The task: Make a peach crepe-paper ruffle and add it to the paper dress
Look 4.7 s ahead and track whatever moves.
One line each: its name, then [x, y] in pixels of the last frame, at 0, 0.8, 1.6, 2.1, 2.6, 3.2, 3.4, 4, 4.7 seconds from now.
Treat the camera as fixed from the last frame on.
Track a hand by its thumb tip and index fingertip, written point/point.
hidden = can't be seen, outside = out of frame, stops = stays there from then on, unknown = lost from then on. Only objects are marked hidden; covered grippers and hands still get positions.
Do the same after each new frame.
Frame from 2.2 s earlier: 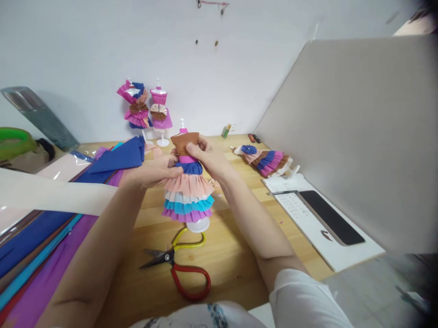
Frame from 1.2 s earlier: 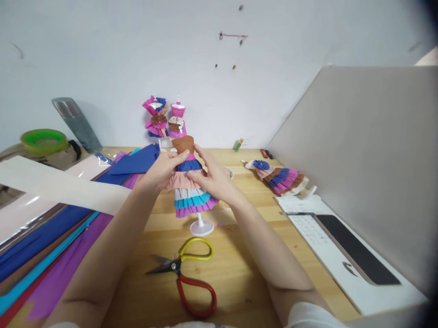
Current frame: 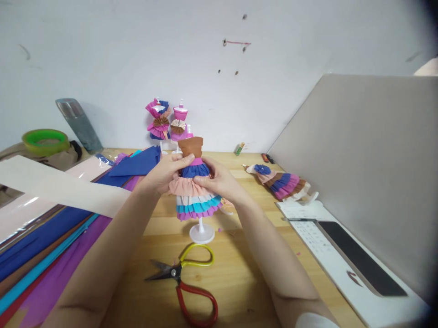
mini mannequin in ruffled paper dress with brown bodice and turquoise tier: [194, 186] [188, 172] [177, 153] [195, 157] [193, 206] [169, 199] [168, 201] [168, 202] [179, 214]
scissors with red and yellow handles: [180, 272] [180, 272] [180, 272] [180, 272] [180, 272] [180, 272] [179, 273] [222, 262] [216, 228]
left hand: [201, 155]/[200, 165] [188, 145]/[185, 155] [159, 127]/[164, 137] [162, 144]/[162, 143] [174, 215]/[175, 227] [172, 209]/[176, 218] [164, 213]/[173, 222] [162, 212]/[171, 223] [174, 226]/[179, 241]
right hand: [189, 178]/[189, 160] [204, 162]/[214, 133] [206, 178]/[198, 179] [228, 157]/[220, 167] [212, 169]/[213, 182] [207, 277]/[195, 268] [195, 295]/[181, 275] [228, 276]/[215, 259] [206, 249]/[207, 223]

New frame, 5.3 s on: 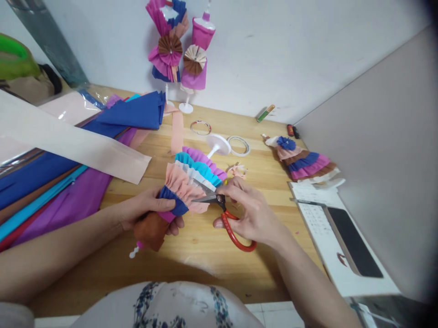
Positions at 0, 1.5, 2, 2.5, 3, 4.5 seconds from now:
left hand: [177, 202]/[182, 216] [179, 208]/[184, 214] [180, 209]/[185, 215] [179, 208]/[184, 218] [180, 201]/[187, 209] [193, 204]/[191, 201]
right hand: [210, 217]/[214, 197] [213, 236]/[215, 208] [214, 233]/[215, 210] [215, 224]/[218, 208] [215, 222]/[219, 203] [213, 214]/[219, 198]

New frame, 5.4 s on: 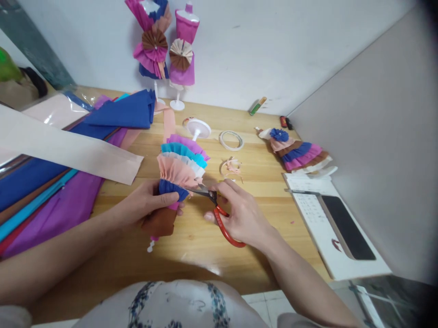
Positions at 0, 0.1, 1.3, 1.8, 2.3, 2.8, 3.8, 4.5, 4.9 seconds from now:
mini mannequin in ruffled paper dress with brown bodice and turquoise tier: [179, 173] [179, 175] [182, 177] [183, 176] [185, 177] [186, 178] [183, 176] stops
right hand: [201, 212]/[208, 195] [202, 210]/[208, 193] [203, 208]/[207, 190] stops

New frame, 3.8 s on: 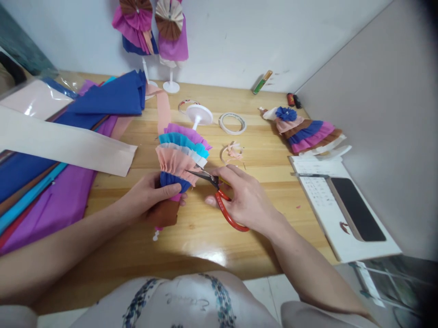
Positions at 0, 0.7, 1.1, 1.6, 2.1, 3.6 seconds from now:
mini mannequin in ruffled paper dress with brown bodice and turquoise tier: [177, 164] [178, 167] [178, 167] [179, 168] [179, 168] [183, 176]
scissors with red and yellow handles: [218, 185] [218, 186] [219, 187] [221, 188] [221, 190] [218, 195]
left hand: [187, 187]/[185, 188] [187, 188]/[184, 189] [187, 189]/[183, 189] [186, 190]/[182, 189] [185, 189]/[182, 189] [187, 199]/[180, 199]
right hand: [203, 197]/[207, 177] [202, 195]/[210, 185] [203, 196]/[205, 179] [205, 196]/[205, 179] [204, 204]/[217, 196] [206, 218]/[202, 193]

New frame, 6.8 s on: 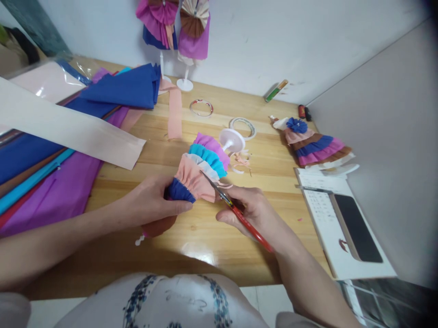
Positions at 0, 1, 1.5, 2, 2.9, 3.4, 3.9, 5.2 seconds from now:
left hand: [191, 204]/[184, 202] [190, 208]/[183, 208] [191, 210]/[181, 215] [191, 210]/[182, 215] [188, 206]/[182, 208] [187, 207]/[182, 207] [186, 208]/[186, 204] [182, 200]/[181, 199]
right hand: [214, 219]/[210, 202] [217, 227]/[210, 205] [208, 225]/[208, 197] [207, 228]/[212, 197] [210, 224]/[211, 196] [209, 232]/[213, 200] [208, 232]/[212, 196] [209, 229]/[218, 206]

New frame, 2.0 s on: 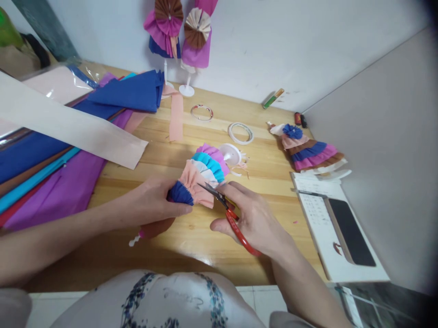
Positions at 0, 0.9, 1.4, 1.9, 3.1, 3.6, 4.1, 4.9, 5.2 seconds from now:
left hand: [190, 207]/[181, 213] [188, 204]/[181, 206] [186, 205]/[182, 205] [186, 205]/[186, 202] [182, 198]/[181, 197] [182, 197]/[181, 196] [179, 192]/[176, 194] [179, 193]/[175, 192] unknown
right hand: [206, 224]/[211, 197] [208, 220]/[210, 195] [207, 228]/[211, 199] [206, 228]/[210, 196] [207, 225]/[216, 206] [219, 234]/[226, 221] [219, 237]/[212, 211] [215, 232]/[211, 209] [215, 234]/[212, 211]

